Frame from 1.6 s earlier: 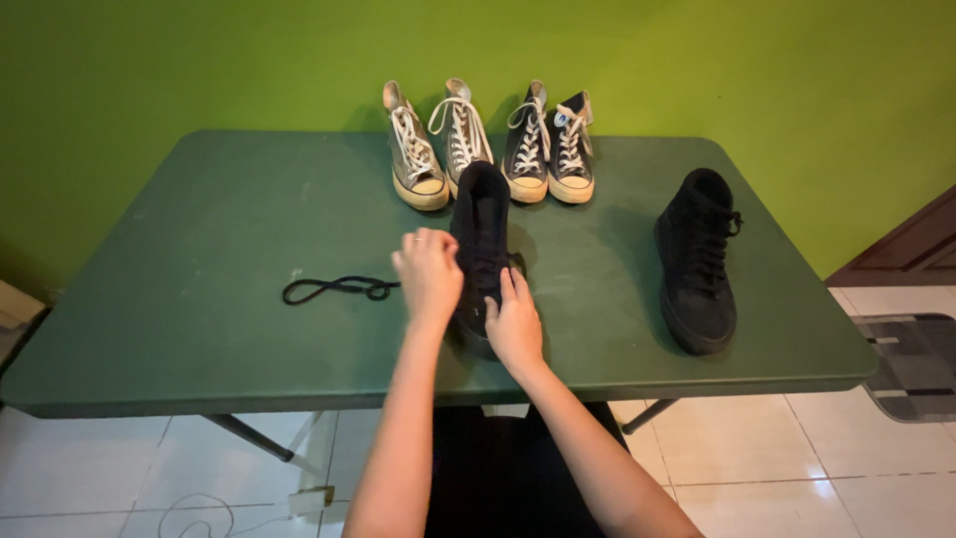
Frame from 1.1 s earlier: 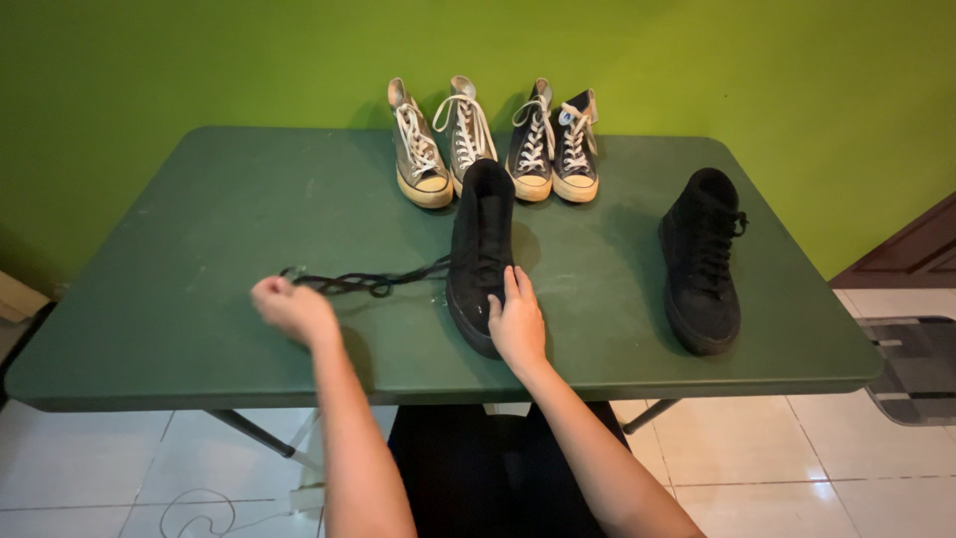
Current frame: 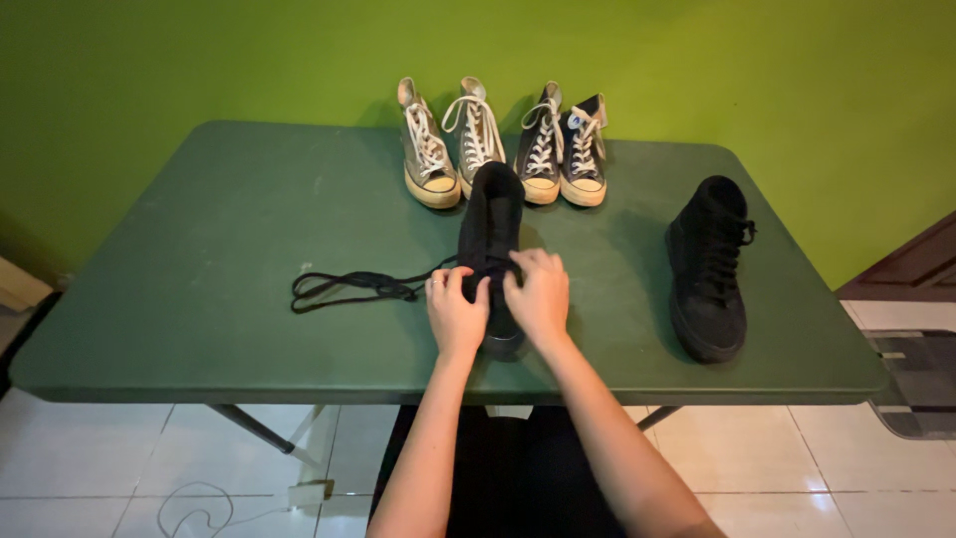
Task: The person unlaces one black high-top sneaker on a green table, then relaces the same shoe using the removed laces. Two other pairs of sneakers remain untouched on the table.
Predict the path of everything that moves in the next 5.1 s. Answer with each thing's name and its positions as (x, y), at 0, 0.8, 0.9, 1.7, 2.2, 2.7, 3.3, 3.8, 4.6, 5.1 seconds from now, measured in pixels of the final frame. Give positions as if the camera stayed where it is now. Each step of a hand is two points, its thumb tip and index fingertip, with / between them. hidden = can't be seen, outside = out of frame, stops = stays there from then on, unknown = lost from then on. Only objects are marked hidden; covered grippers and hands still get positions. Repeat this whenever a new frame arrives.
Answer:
black shoelace: (370, 284) (406, 282) (406, 281) (384, 281) (455, 262) (417, 271) (425, 268) (539, 270) (523, 262) (495, 273)
left hand: (486, 279)/(468, 273) (490, 281)/(464, 267) (490, 280)/(464, 267) (490, 282)/(465, 267) (490, 282)/(464, 269) (490, 281)/(465, 267) (491, 280)/(465, 268) (490, 281)/(464, 268) (475, 257)/(470, 258) (462, 265)/(452, 278)
right hand: (508, 276)/(512, 257) (555, 260)/(558, 257) (551, 267)/(555, 266) (497, 252)/(499, 250) (611, 245)/(615, 243) (541, 253)/(544, 241) (538, 248)/(545, 247) (676, 245)/(683, 253) (567, 255)/(574, 244) (504, 255)/(507, 247)

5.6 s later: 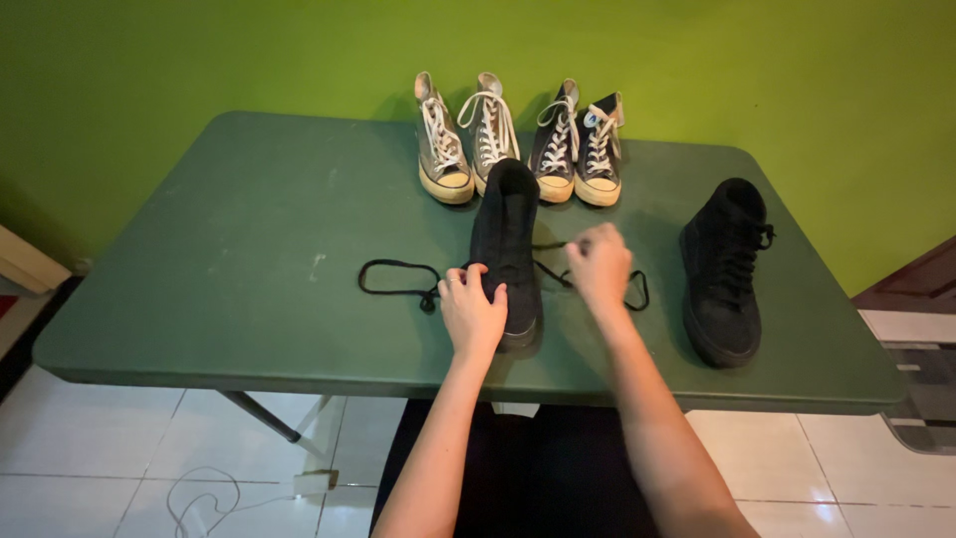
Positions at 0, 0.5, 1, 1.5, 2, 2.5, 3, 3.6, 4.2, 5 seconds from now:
black shoelace: (530, 266) (536, 271) (534, 272) (506, 275) (525, 274) (505, 274) (485, 269) (458, 279) (451, 277) (422, 276)
left hand: (503, 288)/(483, 272) (508, 271)/(505, 259) (515, 262)/(514, 262) (462, 260)/(461, 260) (520, 263)/(520, 252) (484, 254)/(487, 252) (430, 257)/(418, 246) (505, 268)/(509, 262) (503, 257)/(500, 256) (334, 274)/(318, 271)
right hand: (573, 245)/(581, 243) (620, 275)/(625, 264) (517, 300)/(532, 279) stops

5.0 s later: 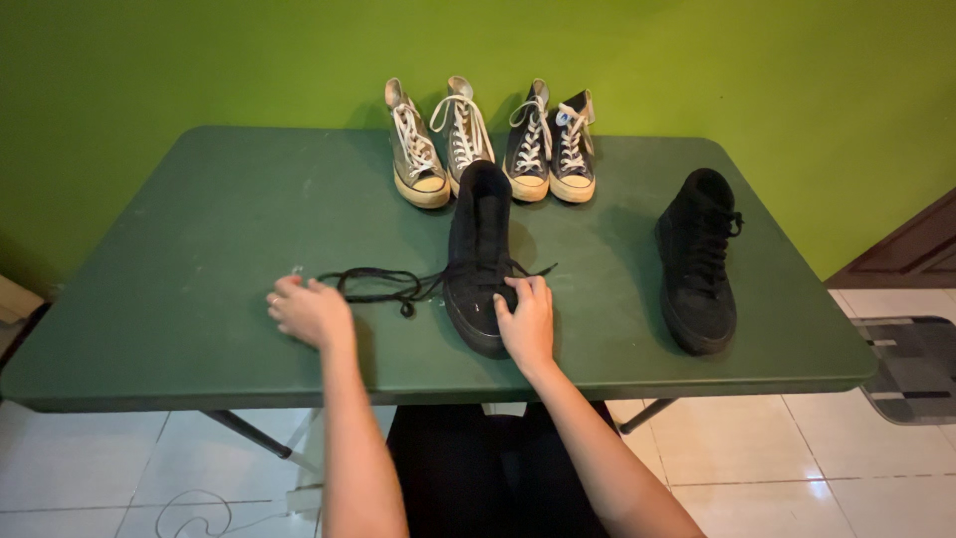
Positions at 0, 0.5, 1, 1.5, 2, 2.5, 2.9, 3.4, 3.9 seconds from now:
black shoelace: (400, 279) (399, 283) (399, 277) (399, 283) (350, 282) (353, 280) (377, 277) (368, 277) (366, 277)
left hand: (311, 283)/(293, 280) (487, 262)/(482, 259) (365, 244)/(360, 246) (381, 268)/(359, 253) (477, 290)/(449, 278) (473, 287)/(452, 285) (471, 285)/(451, 285) (473, 289)/(451, 273) (472, 288)/(442, 286)
right hand: (497, 297)/(509, 282) (498, 298)/(509, 281) (498, 296)/(508, 281) (495, 297)/(507, 281) (487, 270)/(491, 261) (490, 262)/(494, 260) (532, 270)/(537, 269) (480, 267)/(482, 253) (482, 267)/(484, 259)

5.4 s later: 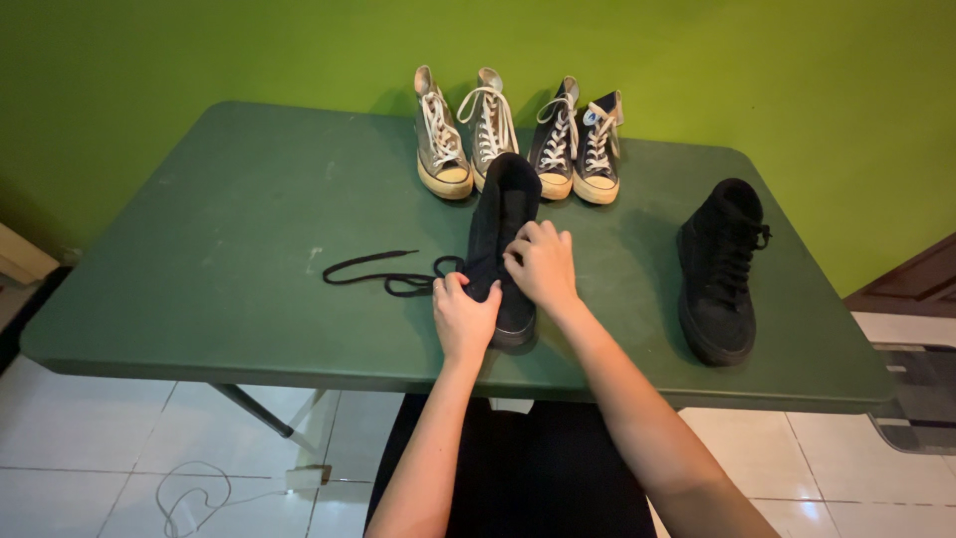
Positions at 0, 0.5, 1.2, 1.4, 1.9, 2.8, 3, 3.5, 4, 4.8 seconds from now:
black shoelace: (415, 278) (463, 272) (470, 270) (470, 272) (470, 272) (479, 277) (483, 278) (477, 276) stops
left hand: (497, 282)/(464, 282) (497, 283)/(464, 282) (497, 283)/(464, 283) (498, 281)/(464, 283) (497, 282)/(464, 282) (502, 278)/(482, 261) (508, 267)/(508, 254) (520, 271)/(518, 269) (488, 263)/(479, 263) (511, 258)/(502, 251)
right hand: (507, 258)/(509, 254) (603, 250)/(612, 251) (609, 259)/(620, 248) (529, 257)/(534, 247) (548, 251)/(554, 251) (539, 291)/(549, 288) (519, 299)/(538, 290) stops

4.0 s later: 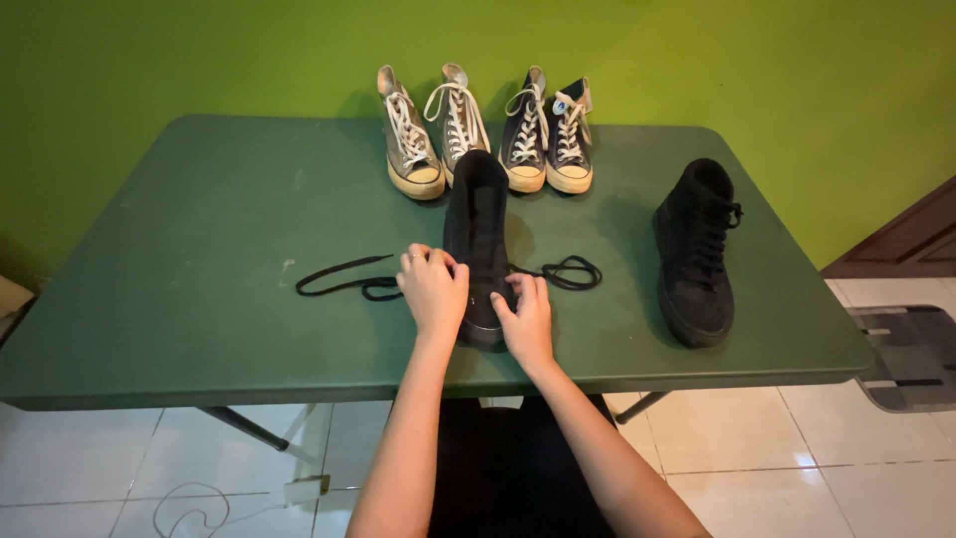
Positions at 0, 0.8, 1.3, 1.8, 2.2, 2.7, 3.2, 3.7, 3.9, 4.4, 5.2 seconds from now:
black shoelace: (448, 273) (442, 276) (443, 268) (438, 276) (431, 268) (429, 273) (411, 279) (382, 269) (378, 274) (362, 283) (374, 282)
left hand: (458, 263)/(449, 264) (481, 256)/(471, 249) (428, 263)/(417, 260) (491, 264)/(489, 260) (374, 243)/(371, 246) (406, 253)/(401, 235) (485, 263)/(483, 261) (322, 257)/(319, 261) (327, 268)/(319, 267) (450, 288)/(442, 282) (474, 298)/(456, 252)
right hand: (495, 296)/(510, 280) (498, 295)/(512, 279) (498, 295)/(513, 279) (497, 295)/(513, 280) (499, 295)/(513, 280) (497, 296)/(511, 280) (498, 296)/(512, 281) (498, 294)/(512, 279) (497, 295)/(511, 280) (494, 295)/(507, 277) (478, 276)/(480, 269)

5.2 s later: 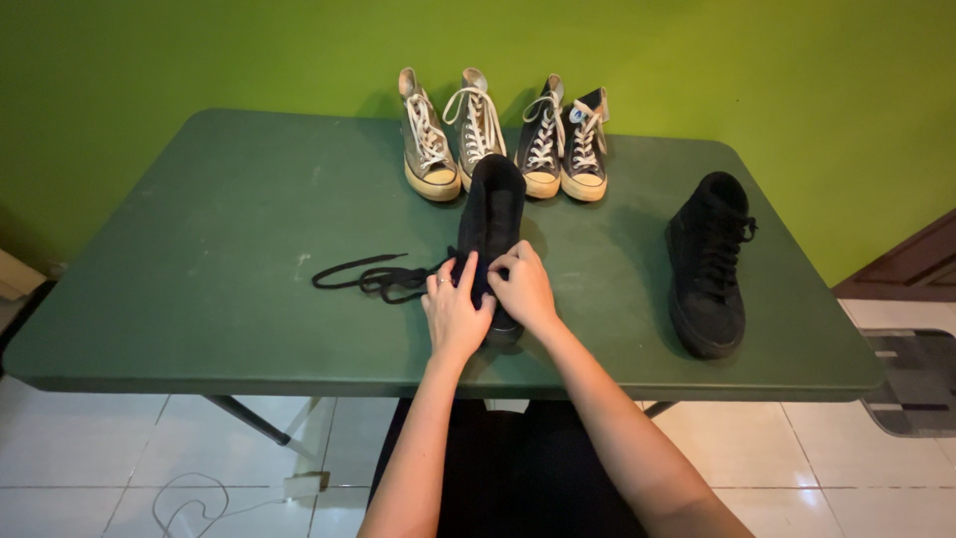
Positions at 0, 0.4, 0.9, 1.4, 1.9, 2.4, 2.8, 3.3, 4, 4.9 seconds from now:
black shoelace: (391, 278) (395, 279) (394, 276) (393, 277) (421, 273) (401, 275) (422, 272) (479, 268) (434, 270) (539, 277)
left hand: (488, 298)/(473, 253) (489, 297)/(463, 255) (485, 297)/(458, 252) (485, 298)/(458, 253) (486, 298)/(450, 250) stops
right hand: (493, 277)/(495, 271) (530, 263)/(523, 266) (509, 259)/(516, 252) (502, 272)/(505, 267) (578, 266)/(583, 266) (497, 271)/(499, 265) (554, 257)/(561, 254) (653, 260)/(661, 264) (505, 269)/(509, 266) (711, 265)/(715, 274)

